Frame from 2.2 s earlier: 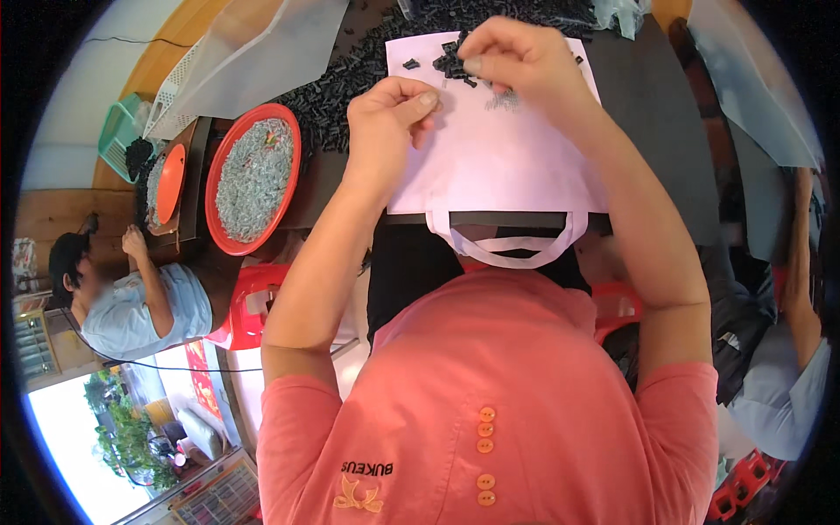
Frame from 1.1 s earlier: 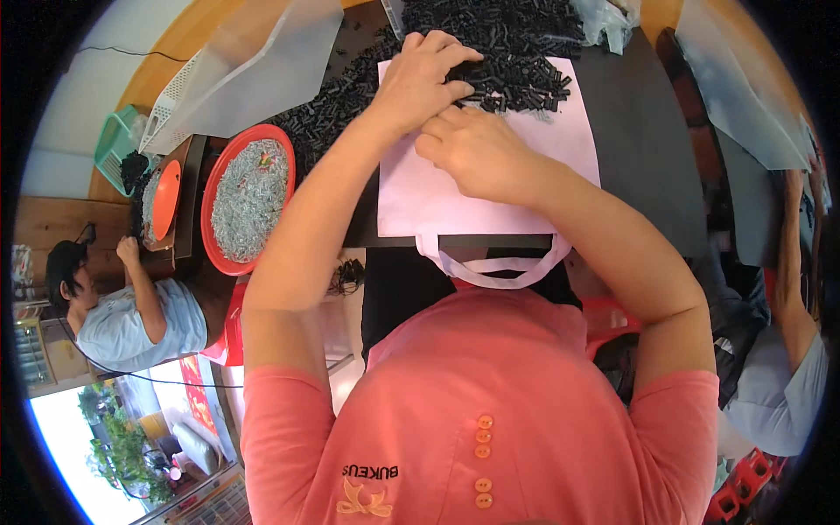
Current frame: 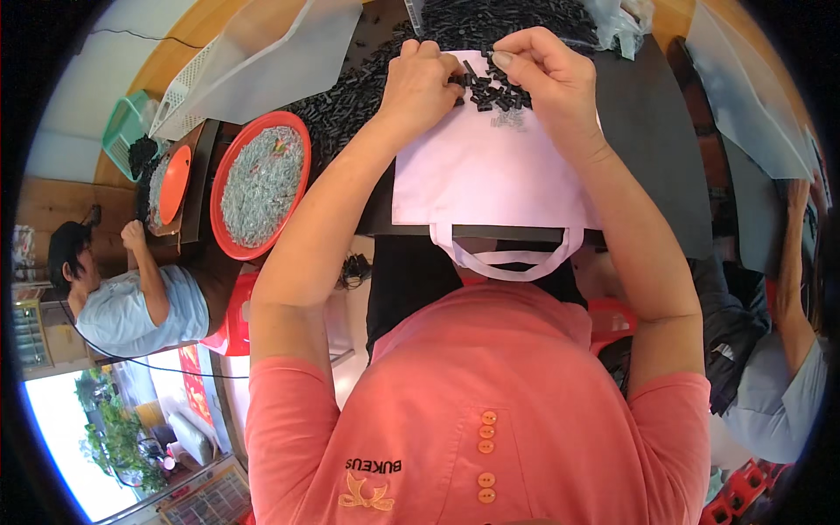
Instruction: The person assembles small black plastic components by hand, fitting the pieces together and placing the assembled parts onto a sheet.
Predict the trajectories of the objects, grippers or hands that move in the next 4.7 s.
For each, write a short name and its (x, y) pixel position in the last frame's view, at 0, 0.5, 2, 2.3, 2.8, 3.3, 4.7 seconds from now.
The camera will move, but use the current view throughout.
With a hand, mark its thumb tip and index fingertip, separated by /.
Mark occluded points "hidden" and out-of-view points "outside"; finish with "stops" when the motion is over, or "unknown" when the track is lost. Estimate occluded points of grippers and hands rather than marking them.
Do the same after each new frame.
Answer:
left hand: (456, 88)/(458, 71) (454, 89)/(450, 77) (439, 77)/(447, 71) (448, 83)/(443, 78) (450, 81)/(445, 80) (453, 89)/(449, 85) (457, 114)/(456, 106)
right hand: (503, 58)/(500, 52) (498, 60)/(498, 55) (490, 72)/(493, 70) (492, 72)/(494, 71) (493, 72)/(495, 70) (489, 76)/(493, 73) (461, 105)/(463, 104)

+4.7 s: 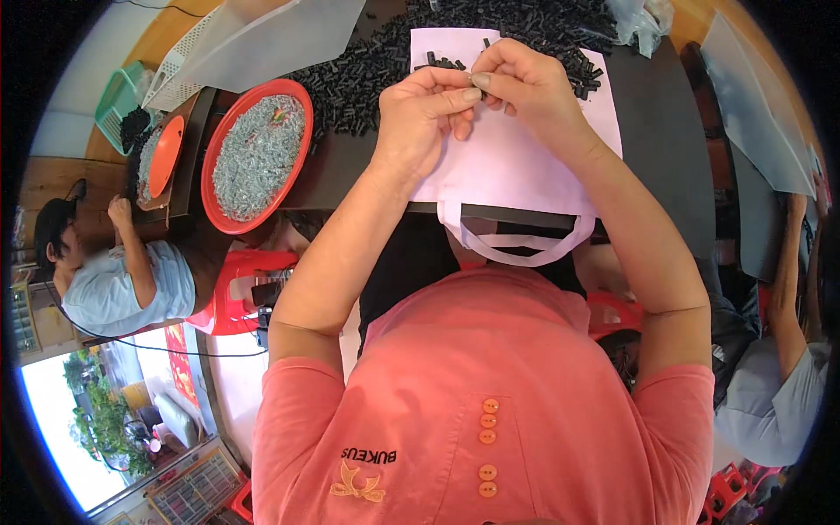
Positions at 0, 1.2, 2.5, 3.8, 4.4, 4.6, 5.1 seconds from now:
small black plastic piece: (482, 94) (472, 91) (475, 96) (479, 102) (479, 134) stops
small black plastic piece: hidden hidden hidden hidden (499, 86) (492, 93) (470, 83)
left hand: (472, 90)/(472, 82) (475, 99)/(469, 91) (487, 101)/(490, 92) (486, 110)/(488, 86) (483, 93)/(480, 81) (483, 98)/(481, 92) (458, 92)/(458, 88)
right hand: (478, 81)/(480, 81) (488, 84)/(479, 75) (506, 45)/(489, 37) (513, 71)/(506, 61) (513, 87)/(508, 81) (507, 89)/(501, 83) (538, 71)/(532, 61)

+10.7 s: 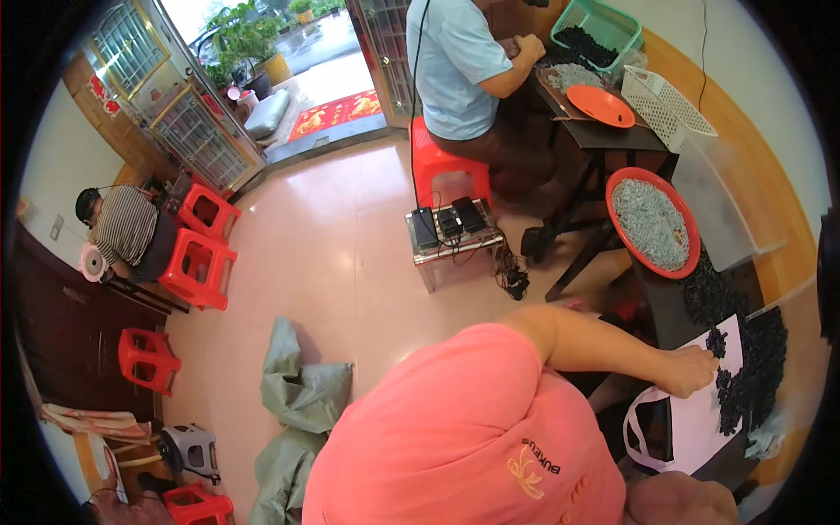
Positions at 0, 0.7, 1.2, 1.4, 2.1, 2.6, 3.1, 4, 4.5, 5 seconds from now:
left hand: (690, 390)/(693, 382) (689, 387)/(690, 381) (693, 382)/(695, 378) (689, 380)/(692, 376) (693, 361)/(699, 359) (711, 360)/(712, 361) (711, 361)/(712, 360) (712, 361)/(713, 359) (709, 370)/(713, 366) (710, 377)/(714, 368)

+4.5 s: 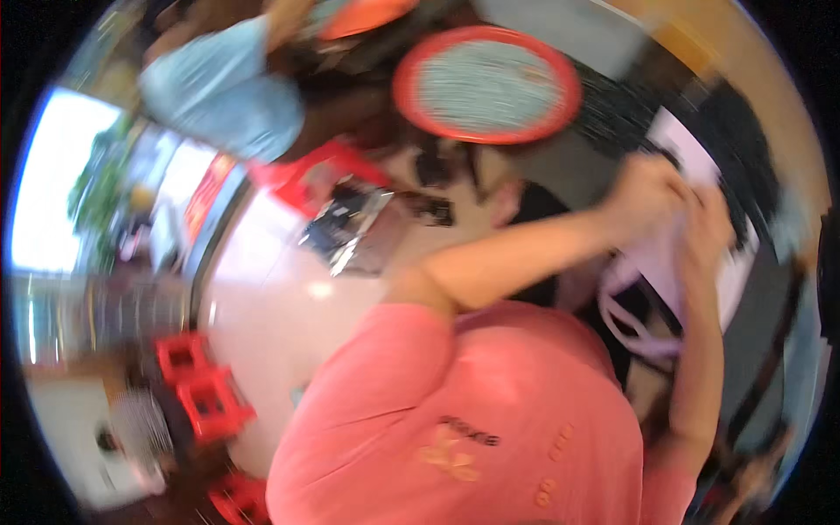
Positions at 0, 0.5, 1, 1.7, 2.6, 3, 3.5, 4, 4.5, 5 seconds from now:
small black plastic piece: hidden hidden hidden hidden hidden hidden hidden (674, 206) (677, 204) (664, 225)
left hand: (676, 204)/(680, 197) (685, 207)/(683, 194) (675, 213)/(678, 208) (671, 197)/(672, 205) (672, 64)/(668, 67) (679, 158)/(679, 152) (687, 186)/(685, 180) (647, 214)/(650, 203) (649, 218)/(651, 208) (649, 220)/(656, 209)
right hand: (689, 199)/(689, 197) (690, 204)/(693, 187) (678, 202)/(688, 189) (668, 205)/(682, 205) (698, 193)/(724, 176) (740, 194)/(746, 191) (723, 195)/(729, 192) (675, 210)/(679, 203) (683, 213)/(684, 204) (685, 217)/(686, 207)

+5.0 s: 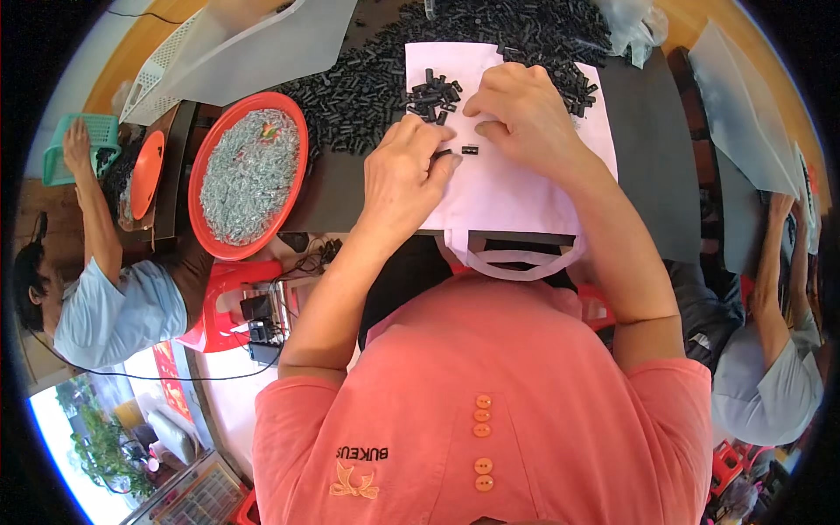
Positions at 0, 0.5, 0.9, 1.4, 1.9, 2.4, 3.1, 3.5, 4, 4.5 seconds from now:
small black plastic piece: (470, 150) (470, 142) (457, 131) (457, 131) (457, 131) (457, 131) (457, 131) (457, 131) (457, 131) hidden
small black plastic piece: (441, 155) (442, 155) (444, 155) hidden hidden hidden (447, 156) (445, 150) (444, 142) (442, 126)
left hand: (452, 159)/(449, 144) (457, 164)/(460, 147) (450, 158)/(448, 141) (449, 157)/(446, 143) (447, 155)/(441, 144) (466, 123)/(465, 116) (459, 88)/(461, 95) (446, 95)/(457, 107) (443, 150)/(439, 140) (442, 131)/(440, 121)
right hand: (488, 120)/(480, 112) (486, 140)/(475, 138) (484, 129)/(477, 124) (482, 124)/(478, 120) (482, 122)/(474, 115) (498, 82)/(492, 79) (478, 93)/(475, 83) (469, 103)/(462, 94) (466, 110)/(466, 102) (463, 119)/(461, 114)

